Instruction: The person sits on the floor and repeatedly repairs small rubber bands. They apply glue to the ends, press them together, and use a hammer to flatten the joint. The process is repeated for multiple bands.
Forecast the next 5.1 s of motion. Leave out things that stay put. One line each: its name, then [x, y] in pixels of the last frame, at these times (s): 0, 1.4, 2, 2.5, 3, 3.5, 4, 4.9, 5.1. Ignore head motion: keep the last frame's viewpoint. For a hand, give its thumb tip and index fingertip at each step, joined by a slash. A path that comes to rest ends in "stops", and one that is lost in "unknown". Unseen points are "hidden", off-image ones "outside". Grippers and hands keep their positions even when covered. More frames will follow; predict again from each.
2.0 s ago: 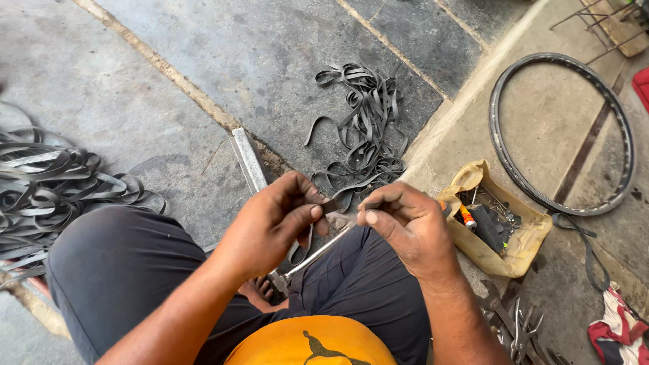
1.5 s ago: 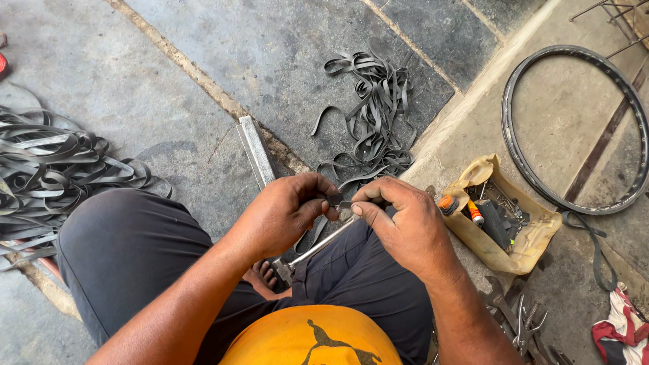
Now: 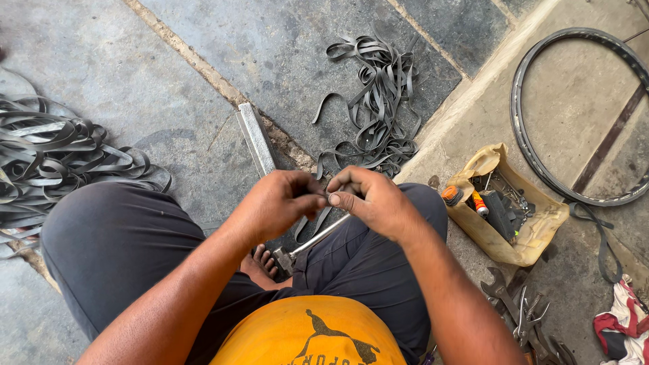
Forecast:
metal hammer: [309, 243] [306, 216] [291, 141] [290, 159] [293, 153] [295, 155] [293, 160] [299, 163] [296, 168]
grey rubber strip: [320, 195] [268, 153] [273, 155] [273, 161] [276, 155] [277, 158] stops
grey rubber strip: [333, 195] [317, 135] [331, 127] [322, 137] [327, 129] [328, 133] stops
left hand: [323, 202]/[321, 204] [270, 155]/[265, 161] [272, 159]/[268, 159] [273, 162]/[269, 160] stops
right hand: [331, 199]/[332, 188] [297, 230]/[301, 229] [291, 153]/[301, 150] [293, 171]/[301, 167] [293, 166]/[302, 155] [294, 165]/[305, 154] [293, 166]/[303, 155] [296, 171]/[307, 158] [298, 175]/[308, 170]

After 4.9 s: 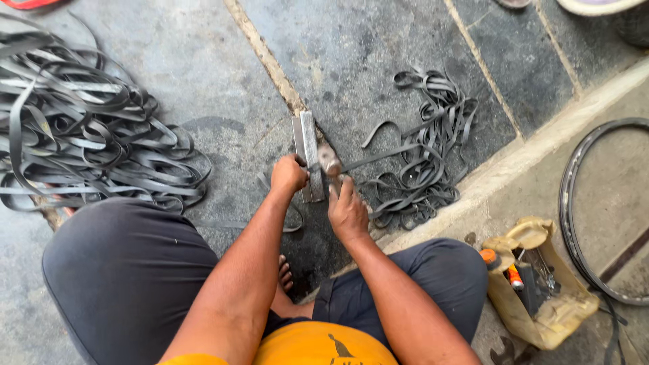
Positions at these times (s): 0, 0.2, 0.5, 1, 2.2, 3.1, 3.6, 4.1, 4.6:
metal hammer: [336, 182] [330, 185] [332, 185] [332, 184] [331, 278] stops
grey rubber strip: [308, 168] [308, 170] [308, 169] [308, 166] [333, 226] [270, 243] outside hidden hidden
grey rubber strip: [369, 160] [367, 161] [366, 162] [367, 159] [362, 220] [340, 227] [200, 144] [307, 230] [217, 195]
left hand: [307, 173]/[303, 166] [306, 173]/[304, 165] [306, 173]/[304, 165] [308, 173]/[304, 164] [353, 219]/[347, 211] [299, 212]/[294, 204] [56, 105]/[39, 85] [306, 255]/[308, 222] [172, 177]/[153, 150]
right hand: [330, 189]/[344, 178] [329, 192]/[340, 190] [329, 187]/[341, 179] [329, 193]/[340, 182] [362, 223]/[365, 217] [383, 249]/[384, 259] [438, 247]/[431, 255] [315, 248]/[317, 247] [363, 261]/[365, 267]

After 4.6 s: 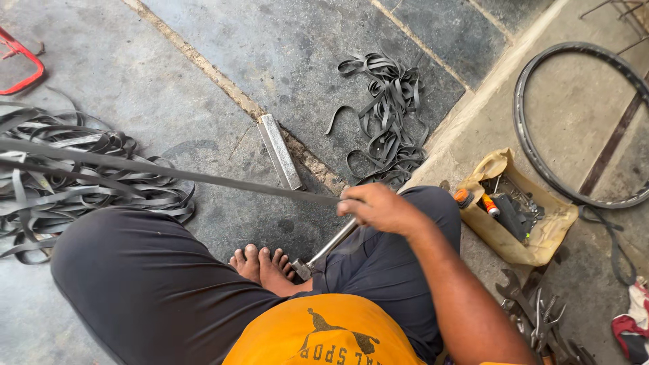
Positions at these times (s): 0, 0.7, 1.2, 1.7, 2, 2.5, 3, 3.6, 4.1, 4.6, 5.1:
grey rubber strip: [193, 176] [290, 181] [293, 183] [297, 185] [294, 179] [302, 180] [292, 162] [316, 168] [317, 194] [279, 167] [325, 193]
grey rubber strip: hidden hidden hidden hidden hidden [360, 160] [386, 115] [362, 140] [323, 164] [297, 150] [334, 171]
left hand: [150, 167]/[131, 153] [245, 181]/[238, 182] [273, 200]/[270, 175] [296, 196]/[297, 208] [292, 184]/[290, 197] [299, 190]/[303, 194] [292, 178]/[306, 175] [342, 170]/[338, 144] [317, 148]/[329, 148] [261, 109]/[278, 110] [332, 173]/[338, 192]
right hand: [340, 209]/[346, 215] [333, 185]/[334, 191] [313, 204]/[311, 203] [306, 186]/[305, 188] [362, 152]/[365, 153] [350, 183]/[353, 185] [388, 109]/[392, 105] [378, 148]/[370, 114] [339, 181]/[343, 161] [370, 206]/[367, 200] [343, 162]/[341, 156]

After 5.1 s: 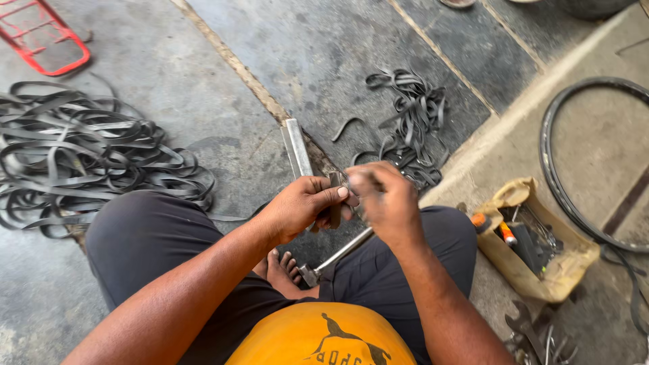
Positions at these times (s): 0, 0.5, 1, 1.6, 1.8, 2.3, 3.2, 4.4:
grey rubber strip: [335, 208] [322, 214] [322, 217] [323, 222] [324, 201] [327, 200] [327, 199] [335, 209]
left hand: [343, 189]/[348, 208] [325, 192]/[331, 163] [335, 199]/[348, 190] [339, 203]/[349, 193] [339, 195]/[342, 194] [339, 199]/[341, 199] [338, 196]/[340, 199] [344, 199]/[352, 210]
right hand: [355, 179]/[353, 173] [389, 175]/[392, 167] [380, 202]/[398, 166] [371, 203]/[380, 166] [358, 204]/[359, 172] [358, 197]/[355, 170] [348, 194]/[348, 176] [354, 191]/[352, 192]

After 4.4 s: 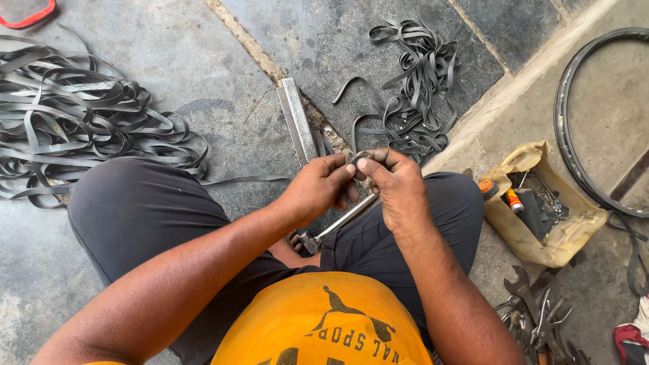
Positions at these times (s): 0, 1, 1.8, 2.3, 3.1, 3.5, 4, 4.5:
dark grey sanding block: [531, 213] [531, 213] [531, 213] [546, 208] [560, 180] [425, 176] [391, 198] [397, 206]
grey rubber strip: [345, 177] [343, 183] [354, 184] [358, 180] [365, 171] [365, 184] [362, 172] [368, 176]
grey rubber strip: [359, 158] [352, 166] [367, 176] [369, 175] [372, 147] [372, 178] [376, 164] [383, 169]
left hand: [355, 166]/[362, 178] [355, 175]/[361, 189] [364, 184]/[363, 196] [360, 182]/[361, 192] [377, 176]/[391, 156] [372, 177]/[381, 179] [369, 172]/[375, 166] [375, 180]/[386, 170]
right hand: [366, 158]/[364, 159] [356, 161]/[361, 173] [377, 169]/[384, 175] [549, 225]/[555, 222] [545, 181]/[579, 176] [461, 156]/[428, 148] [393, 193]/[432, 152] [412, 183]/[446, 143]

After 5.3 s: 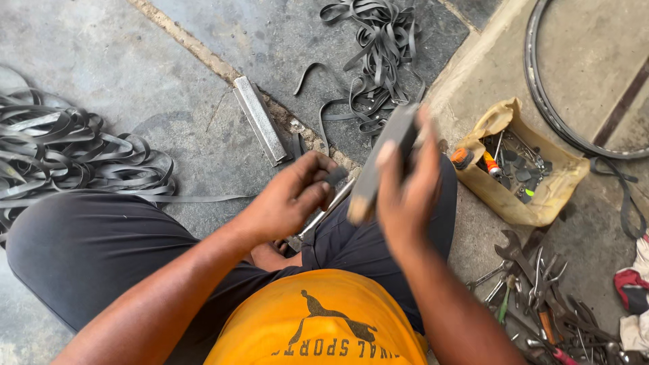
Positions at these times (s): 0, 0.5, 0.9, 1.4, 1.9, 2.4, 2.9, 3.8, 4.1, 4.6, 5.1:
dark grey sanding block: [383, 163] [359, 206] [379, 182] [342, 230] [346, 209] [362, 171] [379, 158] [389, 158] [355, 214] [365, 185] [379, 162]
grey rubber strip: [322, 185] [320, 189] [324, 188] [321, 187] [326, 195] [335, 197] [343, 195] [348, 195] [334, 194] [339, 193] [343, 195]
grey rubber strip: [336, 175] [332, 180] [337, 178] [321, 177] [301, 160] [300, 159] [303, 161] [309, 159] [308, 158] stops
left hand: [327, 192]/[337, 177] [323, 192]/[335, 176] [326, 196]/[341, 177] [325, 190]/[335, 176] [330, 197]/[337, 183] [337, 200]/[342, 190] [340, 199]/[345, 190] [343, 201]/[353, 189] [338, 196]/[351, 184] [342, 202]/[354, 185] [341, 205]/[353, 190]
right hand: [384, 157]/[415, 125] [363, 194]/[390, 154] [379, 166]/[411, 128] [336, 212]/[364, 160] [343, 191]/[371, 144] [362, 158]/[390, 124] [378, 147]/[407, 117] [389, 139]/[418, 106] [355, 202]/[380, 158] [363, 178]/[390, 139] [375, 145]/[407, 108]

